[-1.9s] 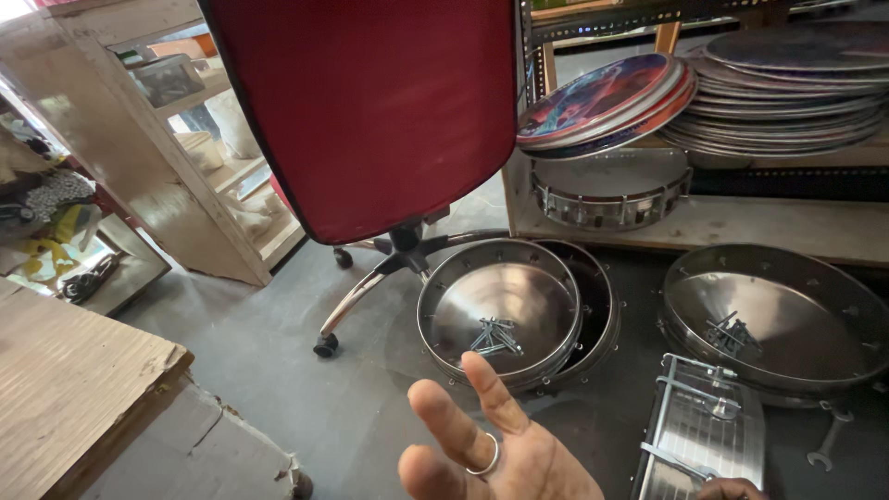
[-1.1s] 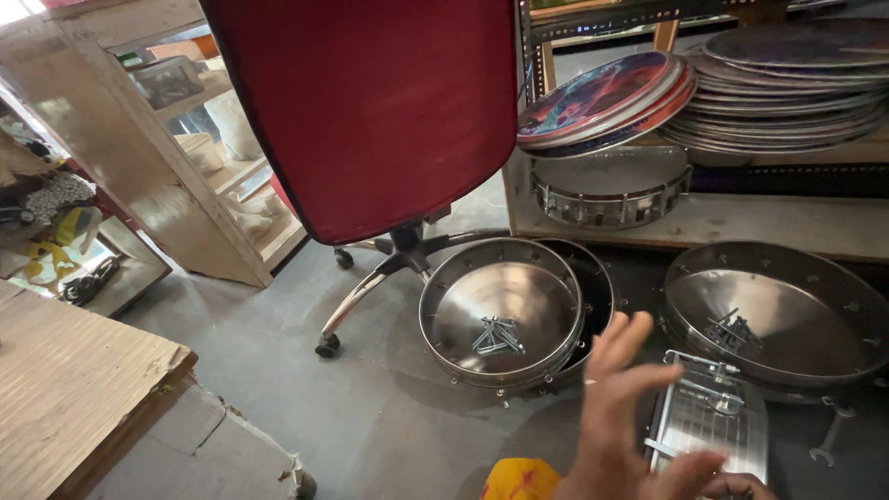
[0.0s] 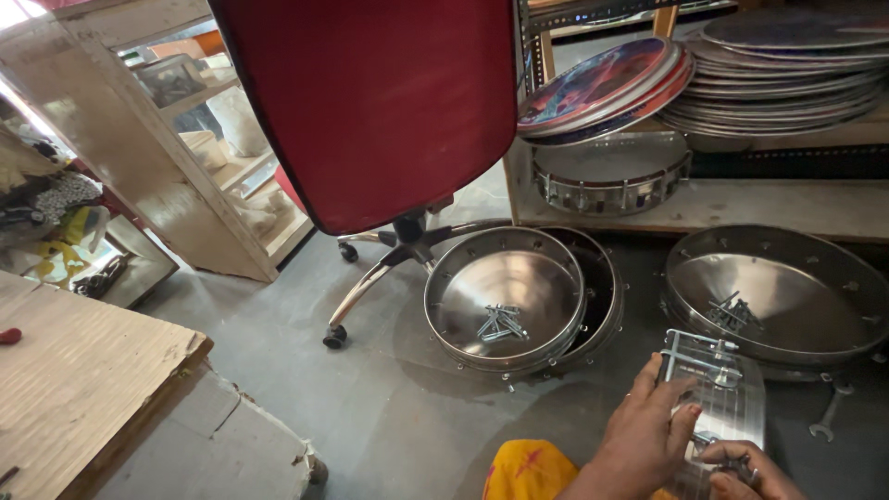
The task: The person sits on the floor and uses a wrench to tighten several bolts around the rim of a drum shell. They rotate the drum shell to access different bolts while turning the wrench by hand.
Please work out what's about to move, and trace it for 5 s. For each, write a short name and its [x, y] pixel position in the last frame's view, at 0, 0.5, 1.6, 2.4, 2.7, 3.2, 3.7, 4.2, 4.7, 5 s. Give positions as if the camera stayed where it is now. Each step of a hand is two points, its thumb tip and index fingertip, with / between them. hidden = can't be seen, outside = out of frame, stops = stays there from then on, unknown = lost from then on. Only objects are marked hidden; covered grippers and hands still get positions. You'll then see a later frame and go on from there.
steel drum shell with rim and bolts: [715, 414] [715, 412] [742, 493] [759, 492] [764, 488] [753, 484] [762, 485] [771, 487] [769, 489] [767, 477]
open-ended steel wrench: [725, 461] [727, 464] outside outside outside outside outside outside outside outside
left hand: [697, 413]/[691, 382] [697, 412]/[692, 384] [734, 469]/[704, 469] [768, 487]/[730, 485] [770, 493]/[732, 488] outside/[734, 494] outside/[735, 491] [769, 484]/[737, 478] [754, 473]/[728, 471] [762, 478]/[735, 471]
right hand: [713, 472]/[705, 450] [714, 465]/[709, 451] outside outside outside outside outside outside outside outside

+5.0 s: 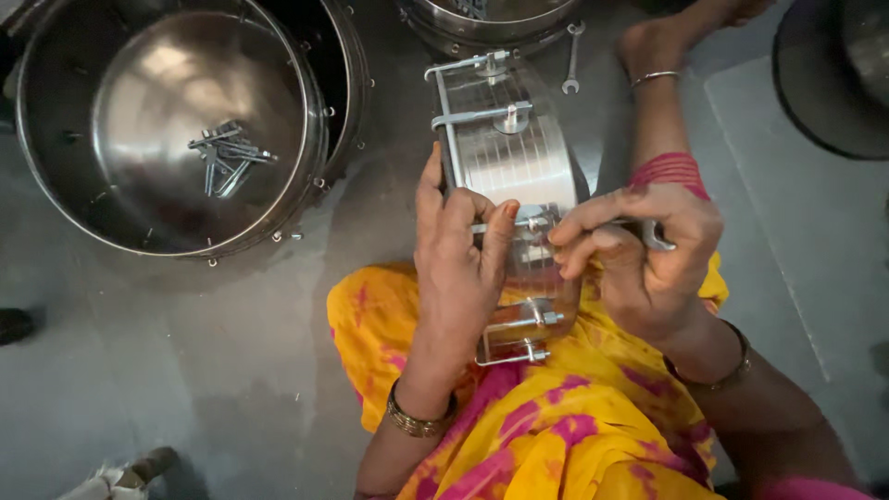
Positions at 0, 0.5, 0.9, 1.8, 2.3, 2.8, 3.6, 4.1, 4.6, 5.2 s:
steel drum shell with rim and bolts: [514, 206] [505, 204] [514, 216] [530, 240] [532, 235] [528, 234] [531, 237] [529, 236] [527, 241] [534, 251]
open-ended steel wrench: [618, 226] [585, 179] [567, 147] [657, 231] [603, 226] [681, 143] [634, 118] [596, 209] [637, 152] [555, 155]
left hand: [511, 204]/[487, 214] [498, 199]/[478, 207] [497, 197]/[469, 188] [520, 246]/[523, 176] [501, 253]/[515, 180] [497, 242]/[509, 174] [497, 238]/[486, 163] [495, 240]/[489, 166] [495, 242]/[490, 163] [501, 249]/[496, 173]
right hand: [613, 241]/[644, 203] [570, 167]/[581, 149] [546, 115]/[552, 97] [658, 232]/[695, 214] [627, 229]/[640, 226] [690, 114]/[713, 89] [646, 84]/[653, 75] [600, 188]/[606, 173] [644, 127]/[656, 100] [542, 86]/[530, 87]

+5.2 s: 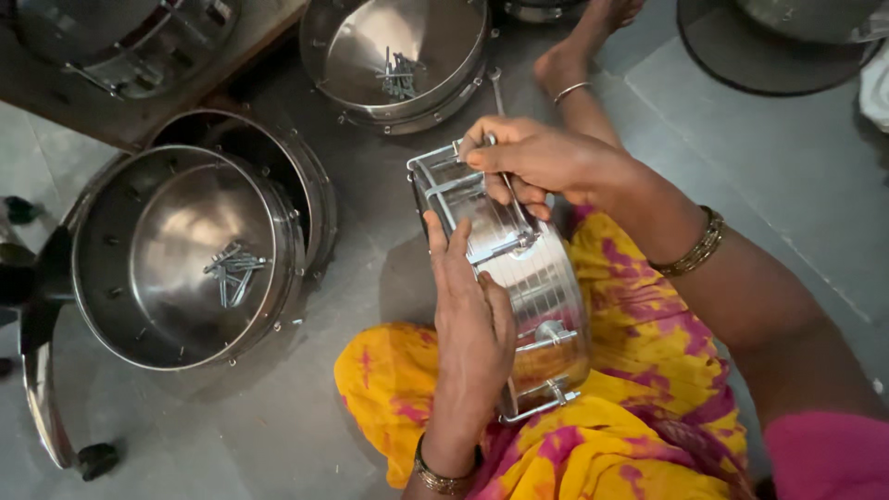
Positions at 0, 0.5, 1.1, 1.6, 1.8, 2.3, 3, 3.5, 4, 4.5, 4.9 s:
open-ended steel wrench: [510, 190] [545, 244] [544, 151] [541, 238] [526, 188] [544, 238] [558, 176] [542, 246] [513, 178] [536, 243] [510, 182]
left hand: [484, 280]/[461, 219] [481, 281]/[458, 213] [476, 274]/[455, 210] [481, 278]/[454, 208] [486, 277]/[458, 208] [481, 279]/[454, 208] [480, 282]/[453, 214] stops
right hand: [480, 141]/[473, 143] [558, 255]/[569, 247] [540, 103]/[537, 97] [548, 221]/[554, 234] [503, 148]/[501, 146] [560, 240]/[567, 240] [545, 148]/[545, 130] [542, 281]/[555, 280] [495, 122]/[491, 112] [532, 259]/[546, 256] [478, 143]/[478, 142]

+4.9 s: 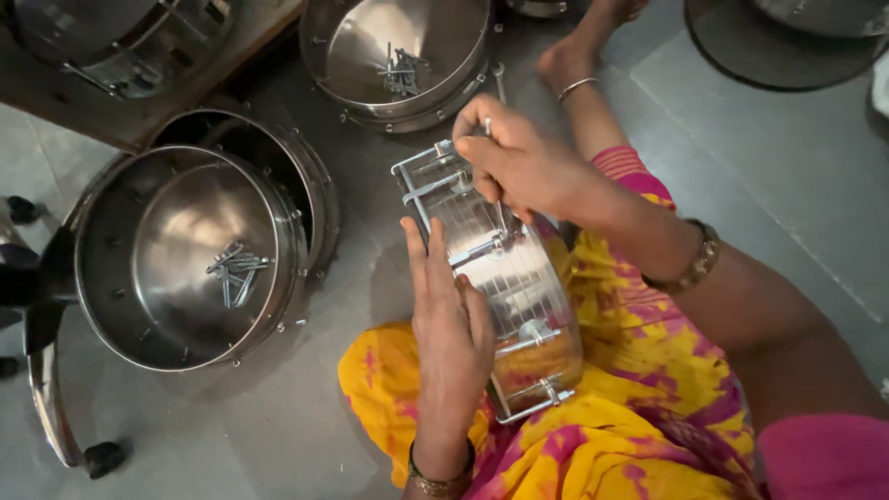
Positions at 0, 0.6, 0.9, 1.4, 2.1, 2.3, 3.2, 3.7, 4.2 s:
open-ended steel wrench: [496, 183] [524, 250] [511, 194] [528, 233] [495, 186] [514, 163] [512, 179] [556, 235] [556, 216]
right hand: [462, 145]/[463, 144] [526, 286]/[553, 288] [487, 151]/[484, 143] [528, 225]/[528, 229] [458, 138]/[458, 141] [496, 139]/[489, 125] [488, 138]/[484, 135] [551, 231]/[555, 209] [534, 223]/[552, 199]

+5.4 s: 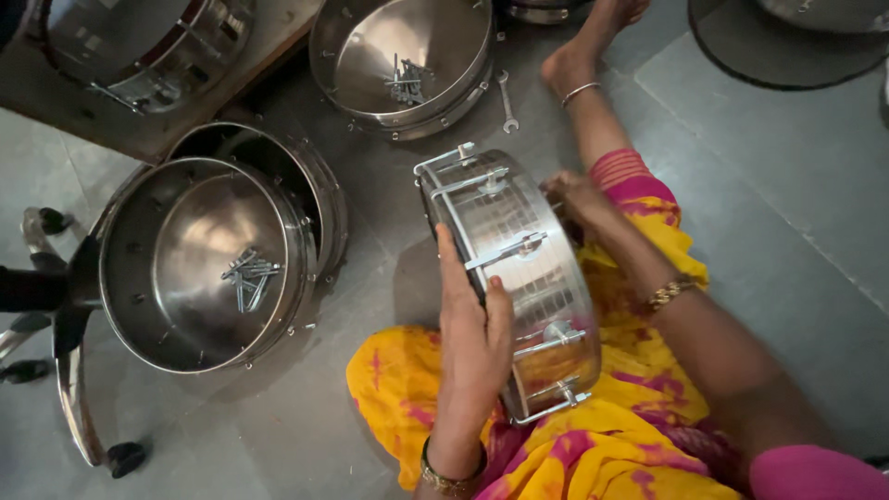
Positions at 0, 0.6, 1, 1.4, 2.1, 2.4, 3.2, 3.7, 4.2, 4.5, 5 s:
steel drum shell with rim and bolts: [517, 281] [503, 280] [494, 252] [511, 253] [501, 247] [493, 243] [495, 236] stops
open-ended steel wrench: [554, 204] hidden hidden hidden [522, 134] [566, 113] [593, 231] [546, 250] [578, 184] [553, 251] [562, 183]
left hand: [491, 283]/[440, 226] [471, 274]/[432, 228] [469, 282]/[430, 235] [509, 337]/[471, 302] [490, 268]/[465, 224] [492, 271]/[470, 234] [497, 284]/[465, 232] [494, 290]/[438, 267] [490, 287]/[456, 277] [493, 293]/[460, 278] [489, 294]/[468, 291]
right hand: [547, 180]/[540, 188] [502, 218]/[494, 224] [501, 186]/[492, 189] [504, 148]/[494, 146] [501, 132]/[504, 139] [544, 110]/[559, 114] [613, 233]/[618, 195] [562, 274]/[554, 271] [577, 169]/[584, 148] [553, 287]/[553, 288] [551, 185]/[548, 157]

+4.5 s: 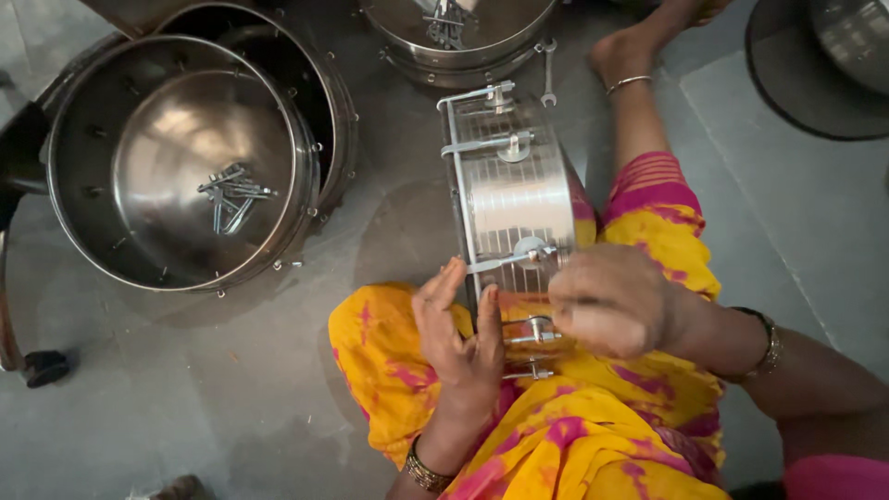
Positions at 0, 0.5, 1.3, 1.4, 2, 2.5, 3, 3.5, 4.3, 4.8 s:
steel drum shell with rim and bolts: [515, 229] [512, 228] [510, 233] [511, 231] [514, 234] [514, 244] [515, 246] [492, 227] [523, 301] [527, 311]
open-ended steel wrench: [569, 261] [603, 191] [587, 185] [626, 219] [616, 265] [546, 204] [558, 250] [544, 210] [552, 256] [555, 262]
left hand: [490, 290]/[459, 268] [485, 290]/[464, 283] [484, 291]/[452, 259] [484, 291]/[453, 259] [483, 295]/[454, 263] [487, 297]/[457, 265] [487, 298]/[456, 264] [487, 290]/[462, 260] [499, 295]/[455, 244] [486, 288]/[440, 258]
right hand: [559, 299]/[563, 303] [589, 190]/[595, 157] [584, 174]/[589, 147] [600, 222]/[606, 199] [603, 261]/[616, 237] [533, 166]/[517, 147] [562, 249]/[556, 234] [542, 205]/[543, 181] [542, 233]/[555, 211] [543, 251]/[550, 219]

